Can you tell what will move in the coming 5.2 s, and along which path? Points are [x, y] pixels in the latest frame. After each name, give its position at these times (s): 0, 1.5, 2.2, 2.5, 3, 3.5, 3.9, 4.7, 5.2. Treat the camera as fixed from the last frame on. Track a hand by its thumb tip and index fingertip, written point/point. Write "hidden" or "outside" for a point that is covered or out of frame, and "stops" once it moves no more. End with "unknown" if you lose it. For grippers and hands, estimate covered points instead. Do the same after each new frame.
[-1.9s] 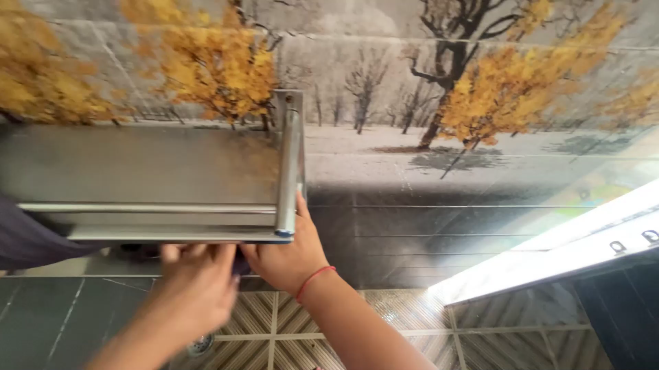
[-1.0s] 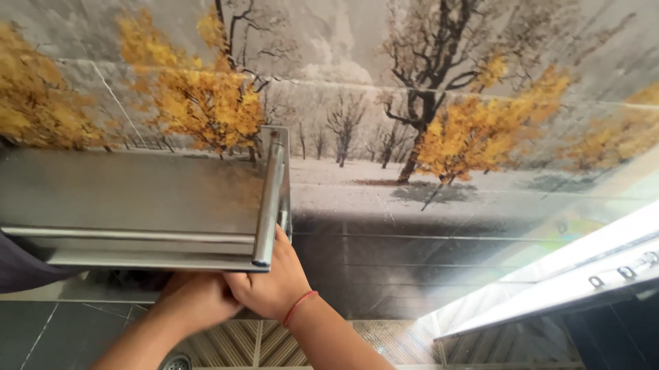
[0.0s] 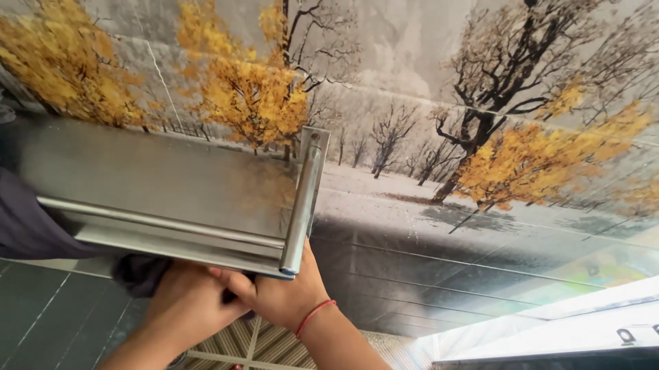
dark purple cloth: [26, 231] outside outside outside outside outside outside outside outside
left hand: [243, 286]/[237, 264] [148, 205]/[133, 206] [153, 248]/[120, 220] [140, 246]/[100, 234] [152, 306]/[144, 268] [172, 308]/[170, 253] [146, 319]/[156, 257] [178, 280]/[161, 254] [141, 281]/[150, 245]
right hand: [212, 271]/[219, 252] [190, 288]/[201, 249] [187, 291]/[179, 240] [184, 292]/[177, 238] [174, 296]/[193, 231] [187, 286]/[197, 233] [186, 294]/[181, 234] [183, 278]/[162, 231] [184, 288]/[163, 241]

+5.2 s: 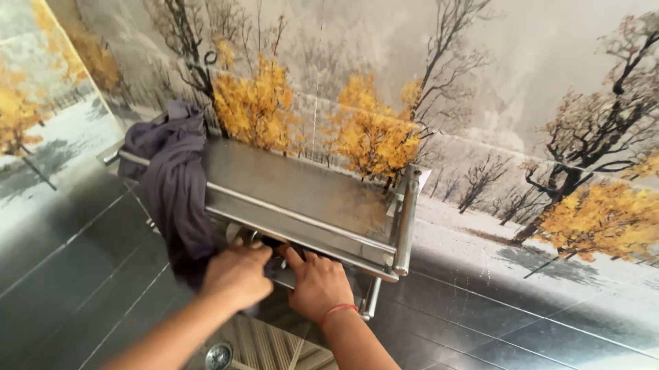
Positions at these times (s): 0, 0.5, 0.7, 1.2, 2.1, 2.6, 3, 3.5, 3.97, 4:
dark purple cloth: [177, 200] [191, 188] [195, 196] [197, 188] [192, 193] [190, 191] [184, 195] [181, 184] [193, 228] [195, 229]
left hand: [259, 276]/[267, 248] [277, 238]/[272, 224] [287, 234]/[288, 226] [284, 216]/[287, 211] [285, 230]/[286, 215] [274, 230]/[279, 215] [279, 233]/[278, 225] [324, 278]/[319, 257] [335, 259]/[331, 242] [332, 257]/[329, 240]
right hand: [293, 287]/[284, 245] [275, 289]/[297, 245] [263, 286]/[289, 241] [266, 274]/[293, 242] [265, 280]/[291, 252] [274, 269]/[293, 248] [273, 276]/[292, 249] [358, 281]/[356, 274] [346, 265]/[346, 253] [347, 263]/[349, 245]

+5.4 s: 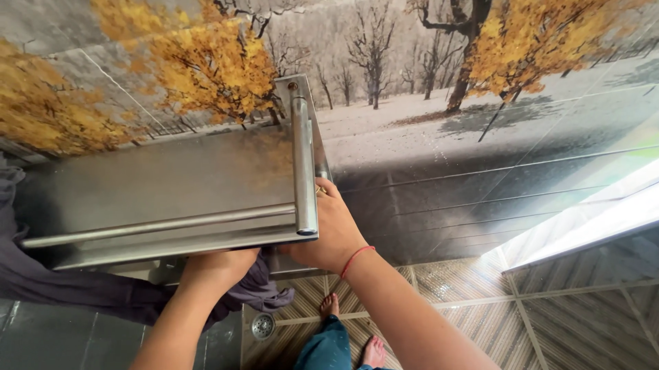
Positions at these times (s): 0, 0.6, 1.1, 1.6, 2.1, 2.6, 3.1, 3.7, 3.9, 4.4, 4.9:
dark purple cloth: [72, 286] [62, 292] [70, 296] [66, 296] [97, 302] [87, 297] [83, 296] [89, 302] [87, 300] [86, 296] [63, 287]
left hand: [262, 225]/[255, 209] [255, 218]/[254, 203] [272, 226]/[264, 200] [277, 213]/[270, 196] [267, 228]/[254, 211] [279, 231]/[255, 211] [271, 238]/[256, 227] [277, 228]/[267, 206] [268, 221]/[261, 205] [265, 236]/[254, 216] [248, 232]/[242, 211]
right hand: [281, 242]/[273, 217] [295, 222]/[280, 205] [291, 221]/[281, 207] [291, 221]/[281, 207] [294, 220]/[282, 206] [297, 229]/[288, 223] [288, 228]/[282, 222] [289, 223]/[282, 217] [295, 228]/[284, 221] [291, 226]/[279, 216] [295, 224]/[282, 214]

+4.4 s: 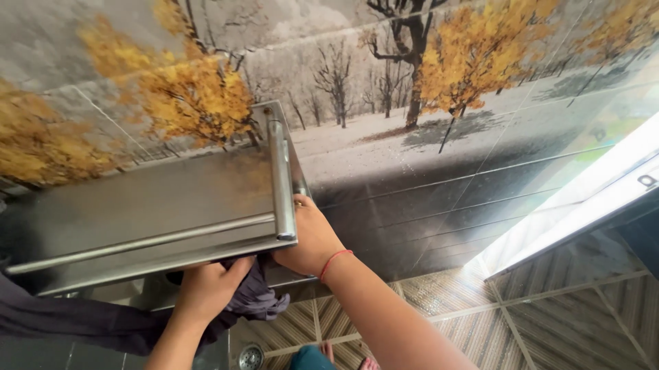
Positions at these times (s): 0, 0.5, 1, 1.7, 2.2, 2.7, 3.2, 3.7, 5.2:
dark purple cloth: [77, 321] [55, 313] [213, 311] [230, 296] [225, 300] [223, 300] [225, 303] [222, 307] [262, 301]
left hand: [253, 252]/[242, 235] [237, 249]/[230, 229] [248, 249]/[240, 219] [248, 243]/[242, 221] [247, 250]/[241, 229] [252, 250]/[247, 222] [254, 247]/[245, 222] [253, 248]/[250, 216] [276, 264]/[268, 245]
right hand: [277, 241]/[266, 233] [281, 238]/[269, 231] [273, 263]/[272, 251] [256, 249]/[259, 239] [267, 250]/[263, 241] [266, 255]/[261, 247] [267, 259]/[269, 258] [273, 254]/[268, 243] [280, 255]/[278, 234]

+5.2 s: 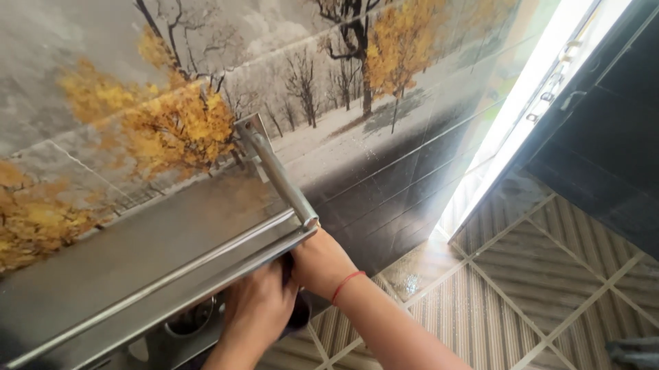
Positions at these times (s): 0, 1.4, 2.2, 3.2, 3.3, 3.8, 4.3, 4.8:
dark purple cloth: [297, 313] [275, 323] [291, 317] [272, 333] [262, 334] outside outside outside
left hand: [299, 274]/[284, 260] [270, 277]/[256, 264] [273, 262]/[263, 249] [255, 294]/[239, 258] [239, 296]/[227, 269] [260, 270]/[249, 252] [240, 269]/[231, 254] [278, 261]/[267, 253]
right hand: [296, 268]/[287, 250] [297, 262]/[286, 254] [284, 267]/[285, 258] [277, 275]/[269, 262] [280, 275]/[274, 268] [290, 276]/[277, 263] [261, 264]/[253, 257] [274, 267]/[269, 264]

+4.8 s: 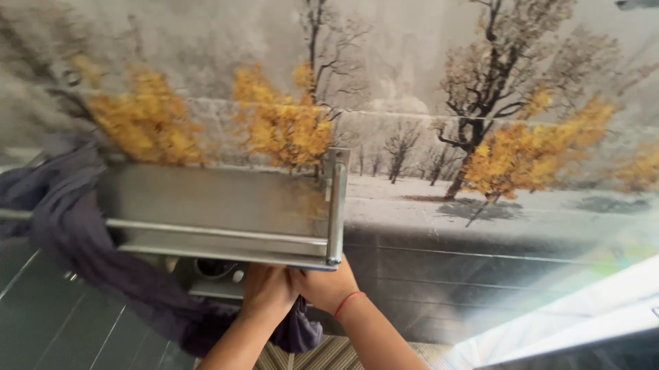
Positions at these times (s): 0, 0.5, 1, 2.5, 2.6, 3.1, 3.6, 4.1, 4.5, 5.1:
dark purple cloth: [93, 252] [99, 252] [103, 243] [122, 264] [120, 263] [122, 258] [109, 245] [99, 229] [131, 214] [144, 207]
left hand: [299, 262]/[295, 250] [297, 267]/[271, 251] [252, 270]/[237, 263] [248, 286]/[245, 275] [247, 292]/[245, 281] [203, 288]/[197, 283] [179, 258]/[169, 255] [162, 242]/[159, 251] [182, 246]/[182, 252] [173, 250]/[176, 242]
right hand: [291, 265]/[290, 260] [296, 337]/[295, 271] [263, 297]/[266, 251] [274, 301]/[257, 246] [273, 300]/[256, 245] [271, 302]/[253, 249] [248, 317]/[244, 253] [221, 301]/[218, 256] [187, 293]/[193, 249] [188, 289]/[191, 245]

